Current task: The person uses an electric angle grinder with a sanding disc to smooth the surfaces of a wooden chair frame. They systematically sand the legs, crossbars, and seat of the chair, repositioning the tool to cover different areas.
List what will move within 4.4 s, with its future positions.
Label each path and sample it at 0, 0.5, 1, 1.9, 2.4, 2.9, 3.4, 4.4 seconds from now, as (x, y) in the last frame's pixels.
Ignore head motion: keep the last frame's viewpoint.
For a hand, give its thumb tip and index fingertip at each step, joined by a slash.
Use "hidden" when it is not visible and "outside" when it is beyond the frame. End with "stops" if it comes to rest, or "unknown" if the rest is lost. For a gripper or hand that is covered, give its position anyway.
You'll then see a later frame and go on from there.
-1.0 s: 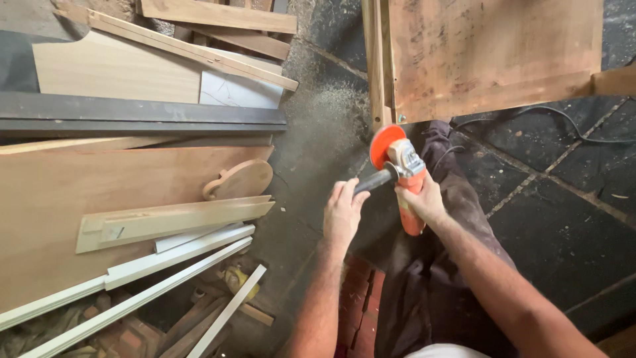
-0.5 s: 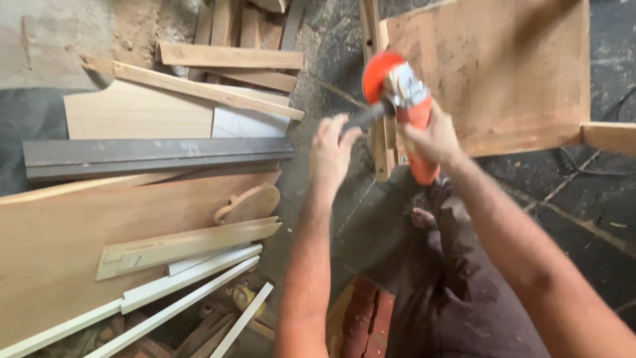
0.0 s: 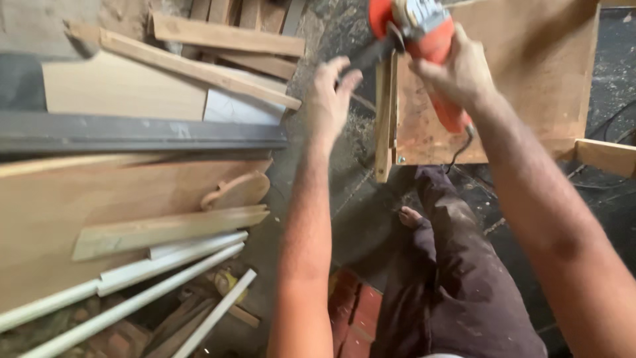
orange angle grinder: (429, 42) (395, 232) (382, 189) (380, 147) (424, 237) (580, 118) outside outside
left hand: (359, 74)/(347, 61) (360, 259)/(353, 247) (352, 219)/(345, 210) (341, 186)/(334, 174) (376, 266)/(369, 251) (484, 135)/(475, 121) outside outside
right hand: (414, 65)/(436, 32) (396, 253)/(407, 226) (383, 216)/(397, 191) (381, 176)/(394, 155) (425, 267)/(441, 237) (558, 150)/(585, 132) outside outside

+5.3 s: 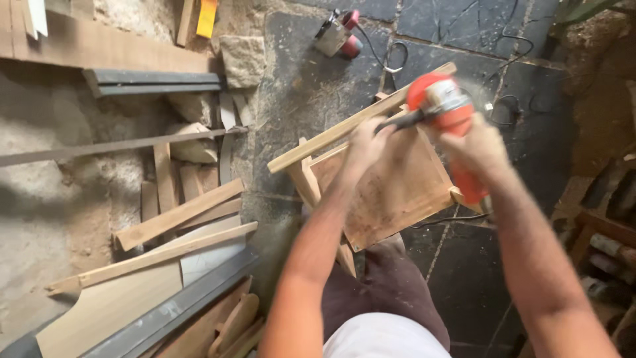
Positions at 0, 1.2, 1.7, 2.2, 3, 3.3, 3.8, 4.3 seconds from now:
orange angle grinder: (450, 114) (393, 138) (510, 91) (282, 167) (247, 171) (250, 174) (263, 190) (268, 177)
left hand: (391, 127)/(387, 122) (343, 171)/(340, 164) (441, 101)/(437, 101) (256, 210)/(253, 203) (241, 213)/(245, 206) (246, 216)/(249, 209) (260, 229)/(265, 221) (245, 218)/(248, 210)
right hand: (441, 137)/(467, 125) (397, 167)/(416, 150) (501, 110)/(511, 103) (286, 194)/(305, 173) (239, 196)/(256, 172) (241, 199)/(256, 176) (255, 211)/(269, 192) (273, 202)/(291, 182)

